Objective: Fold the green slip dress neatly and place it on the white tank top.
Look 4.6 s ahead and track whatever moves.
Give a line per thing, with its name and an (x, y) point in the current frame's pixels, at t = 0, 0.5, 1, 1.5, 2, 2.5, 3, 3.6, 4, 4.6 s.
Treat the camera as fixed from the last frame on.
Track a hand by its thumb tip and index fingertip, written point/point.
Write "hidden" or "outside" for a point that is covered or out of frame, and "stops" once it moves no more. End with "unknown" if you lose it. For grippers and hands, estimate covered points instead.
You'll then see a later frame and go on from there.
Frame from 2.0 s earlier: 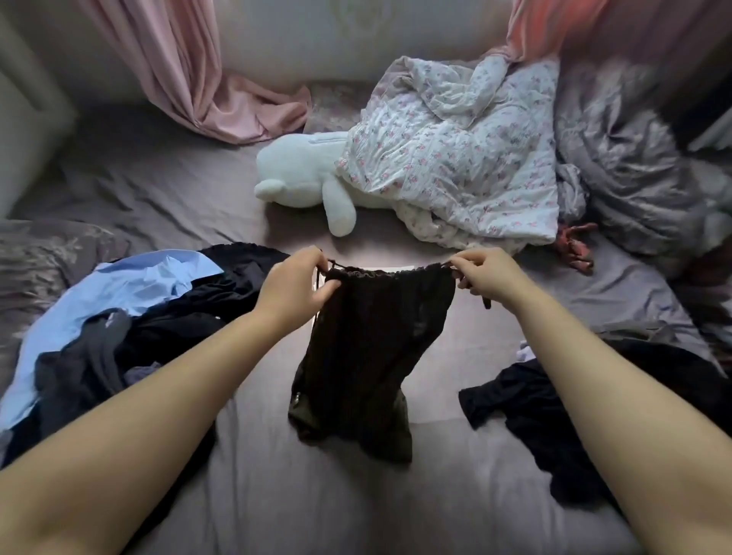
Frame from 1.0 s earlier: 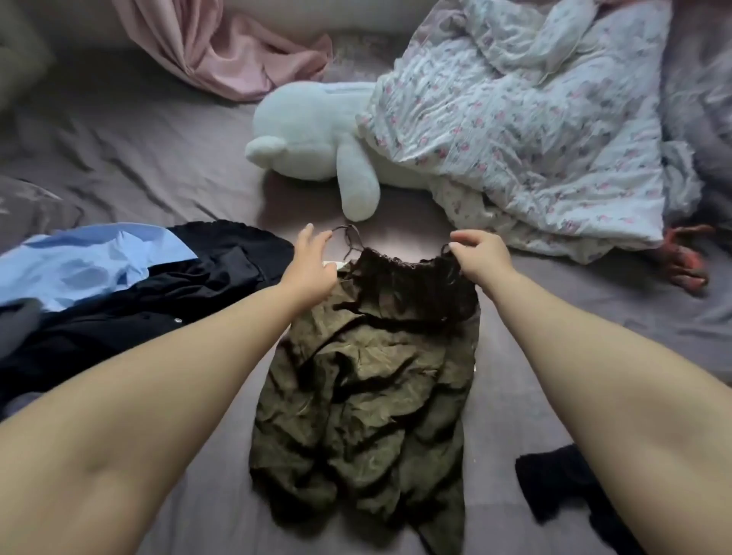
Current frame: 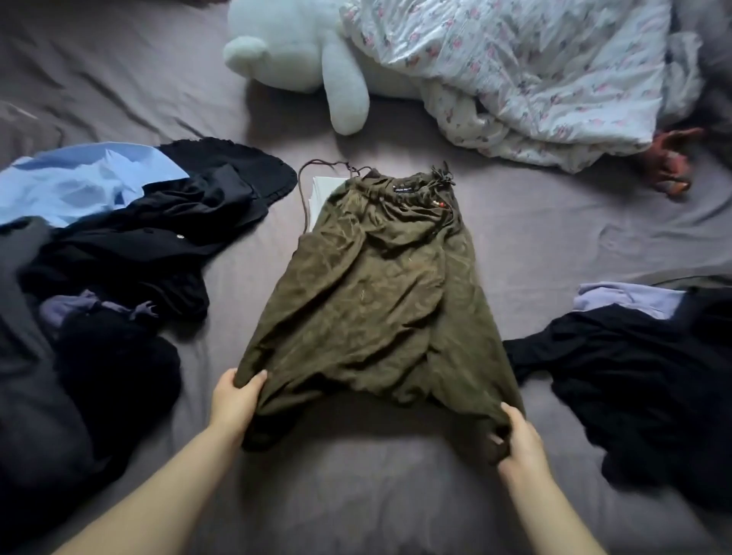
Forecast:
olive green slip dress: (383, 309) (391, 371) (391, 411) (395, 411) (400, 370) (392, 345) (377, 349) (382, 360) (383, 351) (385, 357)
left hand: (264, 372)/(260, 376) (233, 431)/(238, 440) (243, 450)/(235, 476) (325, 316)/(318, 309) (356, 237)/(359, 243) (366, 231)/(350, 206) (288, 400)/(243, 393) (223, 440)/(174, 469) (206, 469)/(195, 469) (230, 480)/(201, 452)
right hand: (501, 407)/(502, 401) (580, 467)/(559, 471) (565, 512)/(558, 542) (474, 320)/(477, 323) (416, 256)/(425, 263) (428, 221)/(443, 207) (479, 421)/(522, 410) (467, 533)/(498, 487) (485, 536)/(482, 524) (555, 521)/(576, 527)

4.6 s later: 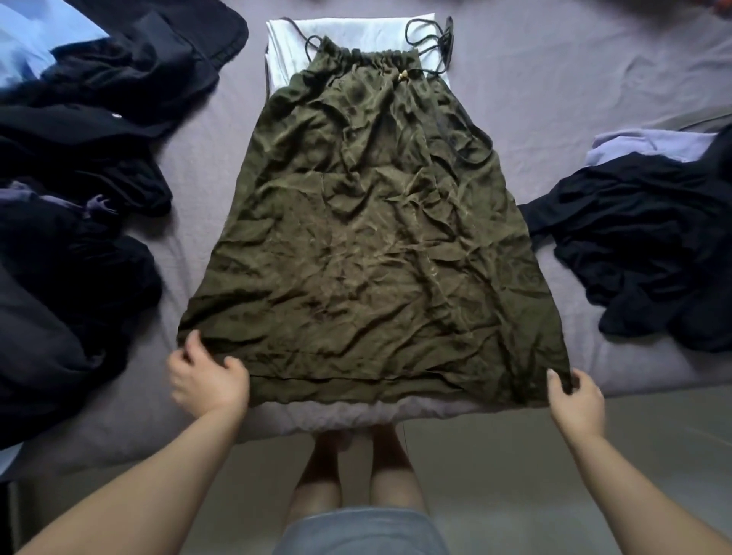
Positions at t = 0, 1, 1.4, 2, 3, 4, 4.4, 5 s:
olive green slip dress: (377, 240) (356, 232) (337, 233) (337, 243) (323, 248) (320, 236) stops
left hand: (229, 363)/(195, 341) (397, 309)/(408, 326) (342, 318)/(342, 313) (358, 280)/(347, 293) (328, 340)/(317, 348) (317, 381)/(292, 382) (288, 397)/(275, 383) (235, 345)/(190, 339)
right hand: (549, 372)/(568, 376) (419, 322)/(431, 308) (374, 305)/(367, 306) (412, 118)/(457, 94) (370, 156)/(402, 135) (375, 382)/(412, 347) (400, 404)/(396, 363) (340, 372)/(331, 338)

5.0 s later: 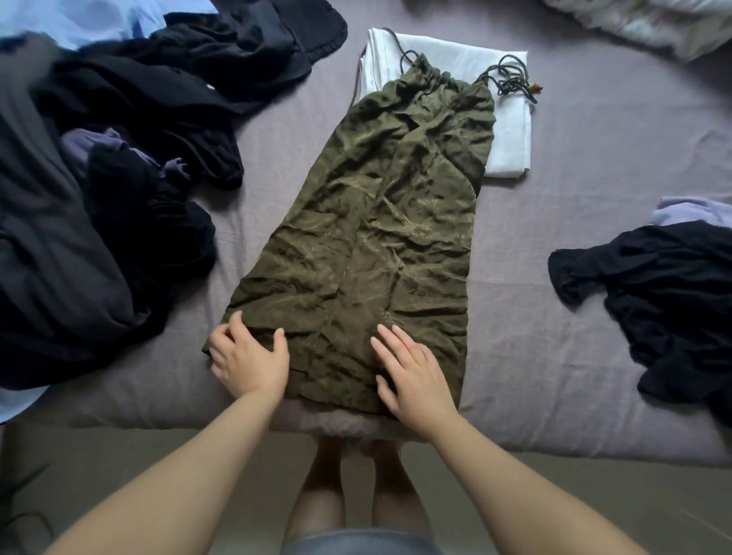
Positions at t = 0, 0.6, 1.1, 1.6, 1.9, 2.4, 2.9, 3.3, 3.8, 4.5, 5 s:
olive green slip dress: (377, 240) (383, 240) (391, 249) (409, 249) (412, 247) (418, 244) (423, 243) (426, 220) (422, 238) (416, 225) (421, 212)
left hand: (278, 331)/(236, 316) (244, 328)/(238, 330) (371, 388)/(372, 377) (425, 391)/(430, 390) (443, 411)/(442, 410) (424, 407)/(427, 395) (408, 175)/(405, 148) (419, 167)/(401, 136) (418, 238)/(413, 207) (361, 93)/(343, 88) (367, 73)/(363, 109)
right hand: (379, 379)/(374, 343) (304, 240)/(278, 229) (439, 246)/(418, 237) (473, 263)/(459, 247) (466, 257)/(454, 243) (448, 270)/(448, 255) (419, 88)/(431, 105) (456, 57)/(453, 49) (433, 156)/(445, 122) (519, 91)/(518, 74) (525, 48)/(513, 46)

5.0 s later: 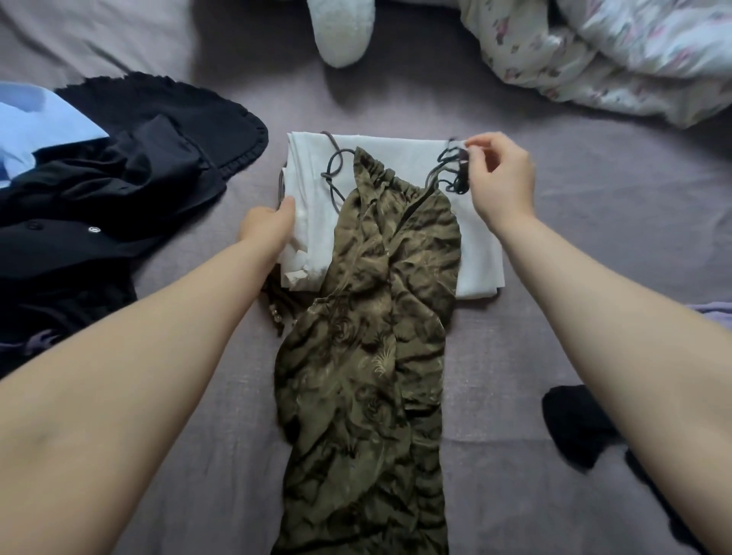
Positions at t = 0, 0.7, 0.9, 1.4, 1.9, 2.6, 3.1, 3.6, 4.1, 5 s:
olive green slip dress: (366, 366) (369, 365) (367, 365) (367, 386) (360, 389) (335, 386) (357, 387) (363, 384) (368, 387) (358, 503)
left hand: (287, 191)/(291, 228) (303, 251)/(292, 263) (287, 252)/(296, 275) (252, 298)/(266, 299) (269, 292)/(281, 288) (251, 174)/(276, 179) (364, 322)/(347, 333) (377, 307)/(374, 305) (399, 169)/(381, 193) (319, 457)/(353, 454)
right hand: (477, 151)/(462, 149) (497, 192)/(493, 179) (486, 171)/(476, 143) (426, 302)/(419, 301) (314, 243)/(303, 248) (328, 118)/(284, 177) (382, 177)/(406, 170) (400, 259)/(415, 274) (407, 222)/(412, 216) (388, 467)/(379, 452)

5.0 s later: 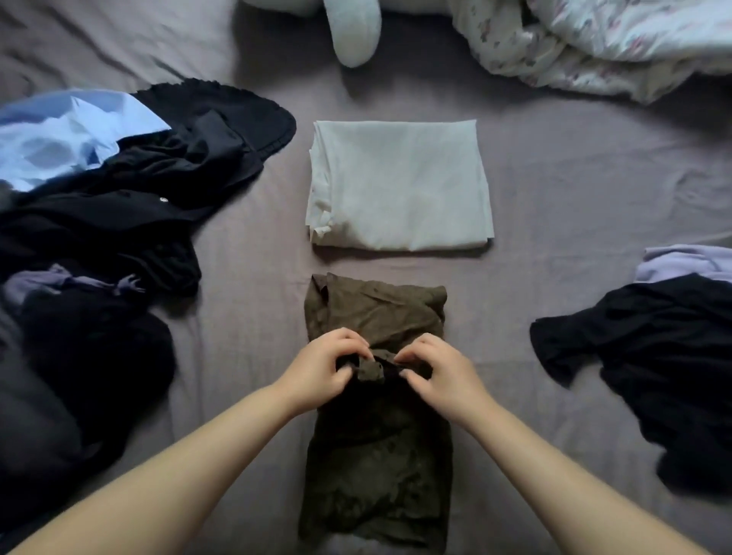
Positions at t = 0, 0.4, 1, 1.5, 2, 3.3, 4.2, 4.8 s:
olive green slip dress: (377, 400) (376, 410) (382, 404) (380, 403) (380, 426) (425, 158) (480, 116) (494, 123)
folded white tank top: (400, 185) (400, 185) (400, 185) (400, 185) (400, 185) (400, 185) (446, 176) (448, 175)
left hand: (346, 363)/(372, 359) (350, 413)/(348, 408) (351, 315)/(350, 297) (331, 367)/(336, 349) (320, 480)/(327, 467) (401, 149)/(386, 142) (446, 97)/(417, 82) (451, 121)/(395, 132)
right hand: (401, 369)/(393, 359) (399, 320)/(416, 298) (420, 312)/(422, 295) (449, 382)/(422, 366) (442, 486)/(419, 465) (443, 146)/(459, 139) (503, 108)/(526, 93) (517, 170)/(557, 162)

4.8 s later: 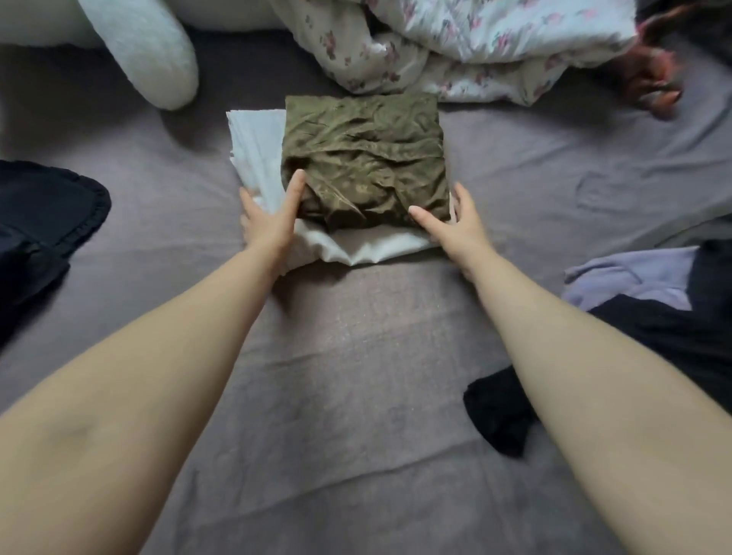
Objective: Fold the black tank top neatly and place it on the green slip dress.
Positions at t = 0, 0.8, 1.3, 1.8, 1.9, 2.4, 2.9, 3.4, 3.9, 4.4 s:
black tank top: (532, 395) outside outside outside outside outside outside outside outside outside
left hand: (306, 169)/(250, 185) (371, 454)/(400, 490) outside outside outside outside (431, 554)/(434, 549) (223, 534)/(231, 507) outside outside
right hand: (405, 212)/(450, 187) (414, 506)/(405, 474) (414, 537)/(426, 493) outside outside (464, 490)/(470, 472) outside (525, 469)/(531, 488) (570, 287)/(593, 302) outside

